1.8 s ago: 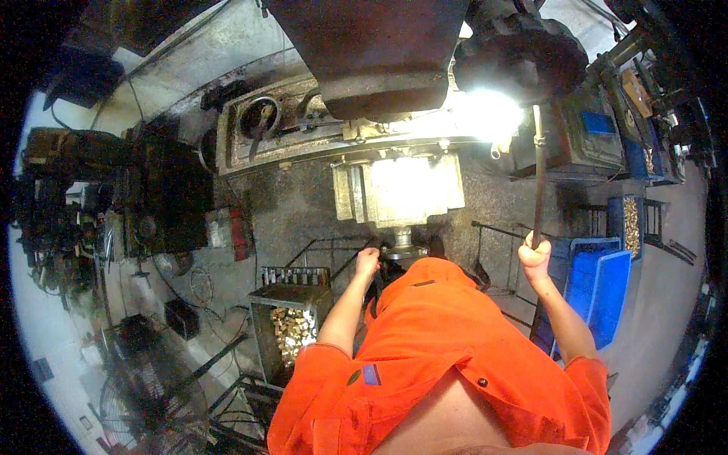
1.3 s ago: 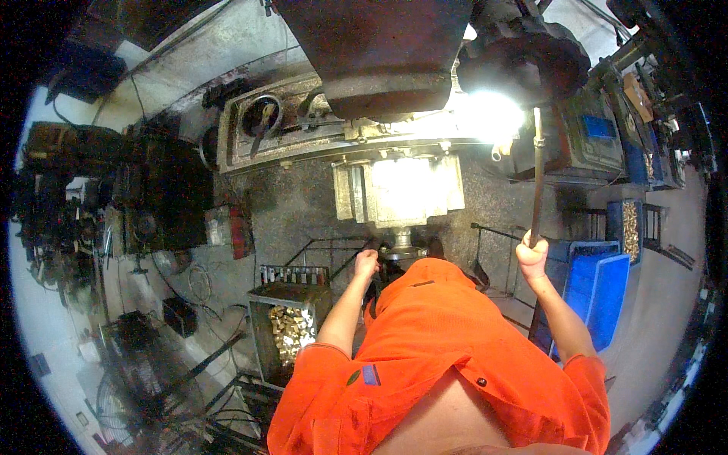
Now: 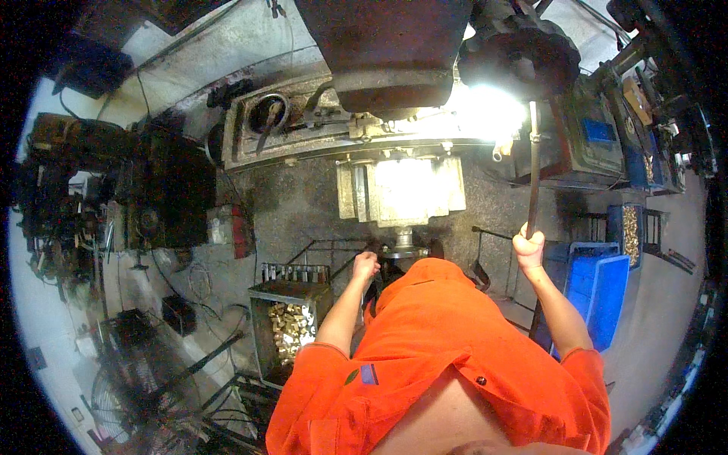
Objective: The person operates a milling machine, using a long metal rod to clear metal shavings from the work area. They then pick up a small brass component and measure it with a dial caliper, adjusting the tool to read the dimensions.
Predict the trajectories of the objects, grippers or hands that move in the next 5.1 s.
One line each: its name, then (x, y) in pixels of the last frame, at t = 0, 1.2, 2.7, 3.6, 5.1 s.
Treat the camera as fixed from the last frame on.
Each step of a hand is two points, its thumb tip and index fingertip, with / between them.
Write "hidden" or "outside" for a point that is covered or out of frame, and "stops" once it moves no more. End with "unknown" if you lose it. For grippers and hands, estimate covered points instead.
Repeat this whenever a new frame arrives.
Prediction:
long metal feed lever: (535, 173) (531, 168) (557, 181) (527, 161) (644, 204)
right hand: (522, 235)/(527, 240) (518, 228)/(522, 231) (542, 264)/(546, 269) (514, 218)/(517, 224) (658, 343)/(673, 305)

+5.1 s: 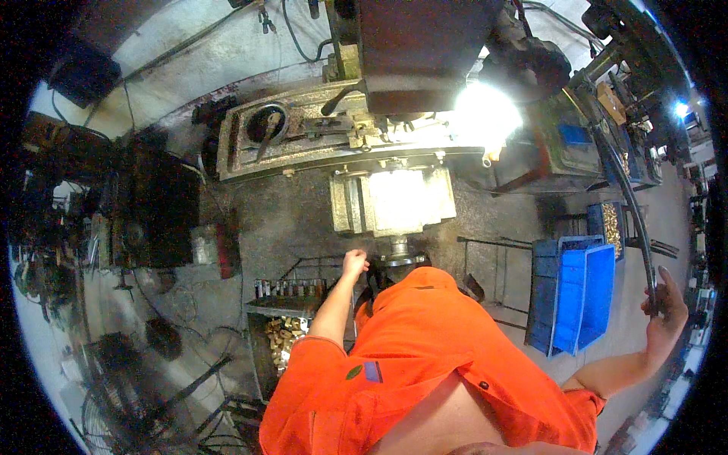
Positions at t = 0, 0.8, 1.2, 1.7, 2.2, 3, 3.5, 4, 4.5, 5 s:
long metal feed lever: (624, 188) (629, 172) (567, 183) (530, 166) (520, 162) (511, 164) (609, 211) (610, 53) stops
left hand: (364, 253)/(366, 253) (369, 256)/(371, 257) (365, 255)/(366, 255) (362, 257)/(364, 256) (357, 258)/(358, 259) (352, 245)/(354, 245) (237, 97)/(229, 78) outside outside outside
right hand: (656, 301)/(663, 269) (659, 296)/(663, 267) (559, 273)/(555, 267) (518, 230)/(521, 239) (508, 217)/(511, 226) (501, 211)/(506, 221) (617, 334)/(643, 295) (612, 287)/(618, 275) (532, 258)/(531, 249) (470, 232)/(467, 221)

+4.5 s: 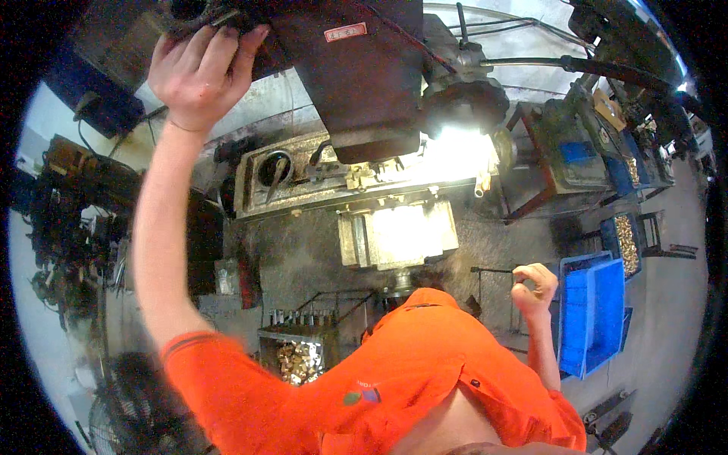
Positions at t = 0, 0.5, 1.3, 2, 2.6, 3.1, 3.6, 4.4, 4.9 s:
yellow air blow gun: hidden hidden (480, 174) (506, 171) (453, 286) (437, 210) (431, 209) (433, 220) (420, 277)
left hand: (259, 28)/(232, 39) (251, 57)/(252, 36) (525, 376)/(514, 343) (416, 311)/(418, 284) (377, 284)/(375, 275) (373, 290)/(371, 281) (374, 286)/(371, 278) (372, 280)/(369, 271) (366, 259)/(365, 252)
right hand: (521, 284)/(519, 275) (466, 261)/(464, 251) (474, 197)/(475, 190) (513, 195)/(519, 173) (476, 299)/(474, 291) (452, 235)/(457, 227) (447, 238)/(450, 234) (448, 244)/(446, 243) (446, 289)/(440, 286)

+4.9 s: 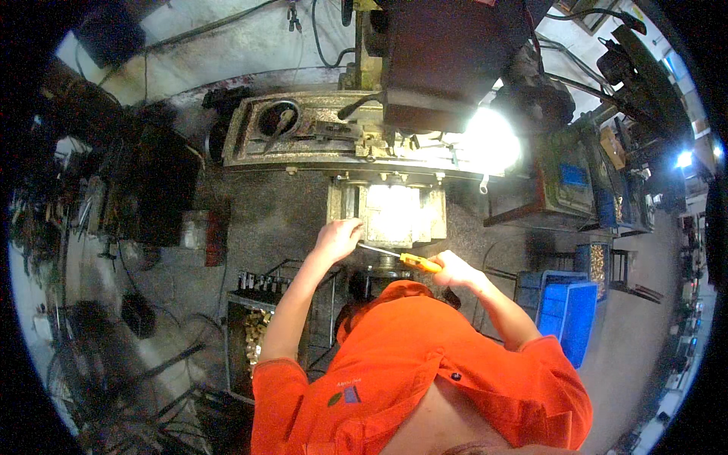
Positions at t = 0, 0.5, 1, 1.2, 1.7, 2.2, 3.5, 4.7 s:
yellow air blow gun: (412, 260) (389, 272) (385, 263) stops
metal ring wrench: (485, 182) (485, 182) (485, 182) (485, 182) (497, 166) (505, 166) (438, 147) (422, 157)
left hand: (360, 233)/(358, 226) (379, 276)/(381, 265) (380, 270)/(378, 263) (382, 271)/(379, 264) (369, 263)/(363, 255) (366, 266)/(366, 258) (339, 299)/(337, 287) (344, 296)/(343, 284)
right hand: (437, 277)/(430, 273) (401, 280)/(392, 268) (486, 217)/(479, 211) (486, 190)/(477, 185) (498, 175)/(490, 169) (493, 182)/(481, 184) (455, 174)/(459, 172) (440, 198)/(444, 192)

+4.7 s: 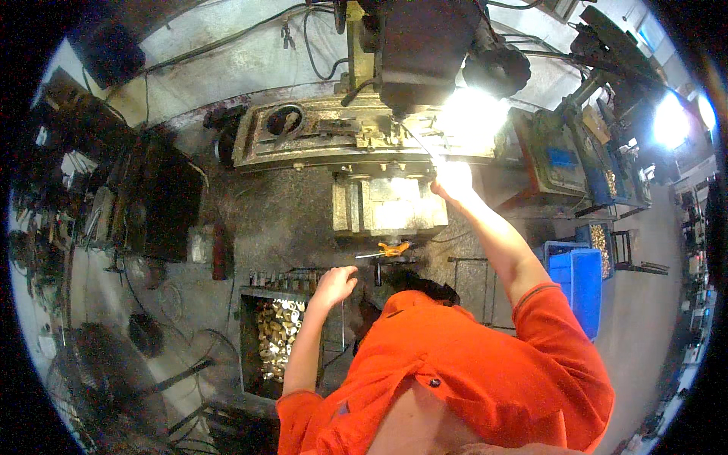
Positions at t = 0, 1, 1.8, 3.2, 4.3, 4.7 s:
metal ring wrench: (420, 143) hidden (491, 138) (498, 154) stops
left hand: (356, 280)/(355, 269) (351, 286)/(343, 278) (369, 218)/(364, 211) (381, 125)/(379, 120) (388, 134)/(381, 130) (396, 148)/(389, 141)
right hand: (439, 180)/(443, 175) (451, 111)/(452, 102) (487, 158)/(490, 160) (492, 275)/(491, 271) (490, 292)/(490, 286) (490, 288)/(489, 284)

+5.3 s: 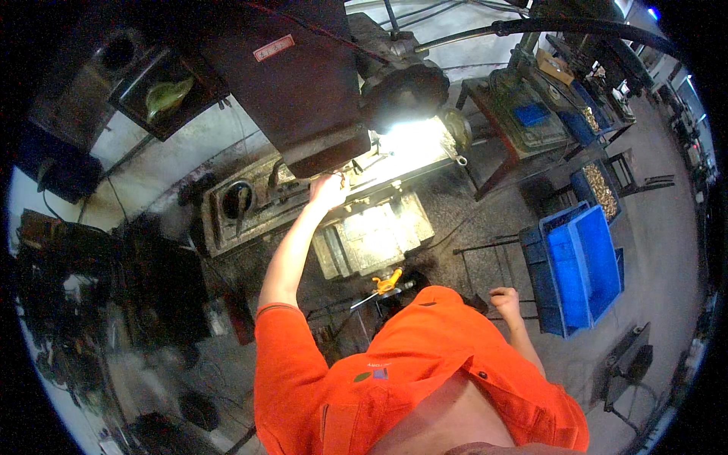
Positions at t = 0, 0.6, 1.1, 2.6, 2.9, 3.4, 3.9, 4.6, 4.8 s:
small brass part: (342, 179) (336, 186) (334, 189) (458, 278) (487, 288) (501, 282) (489, 262) (431, 214) (418, 201)
left hand: (350, 181)/(340, 185) (337, 189)/(333, 184) (337, 193)/(335, 191) (454, 277)/(458, 271) (484, 282)/(484, 279) (491, 284)/(490, 279) (479, 263)/(485, 261) (430, 217)/(432, 215) (416, 205)/(419, 203)
right hand: (493, 298)/(492, 292) (492, 298)/(491, 291) (491, 293)/(489, 286) (470, 292)/(461, 290) (499, 302)/(487, 299) (514, 299)/(503, 293) (500, 290)/(483, 275) (450, 231)/(437, 228) (437, 217)/(425, 215)

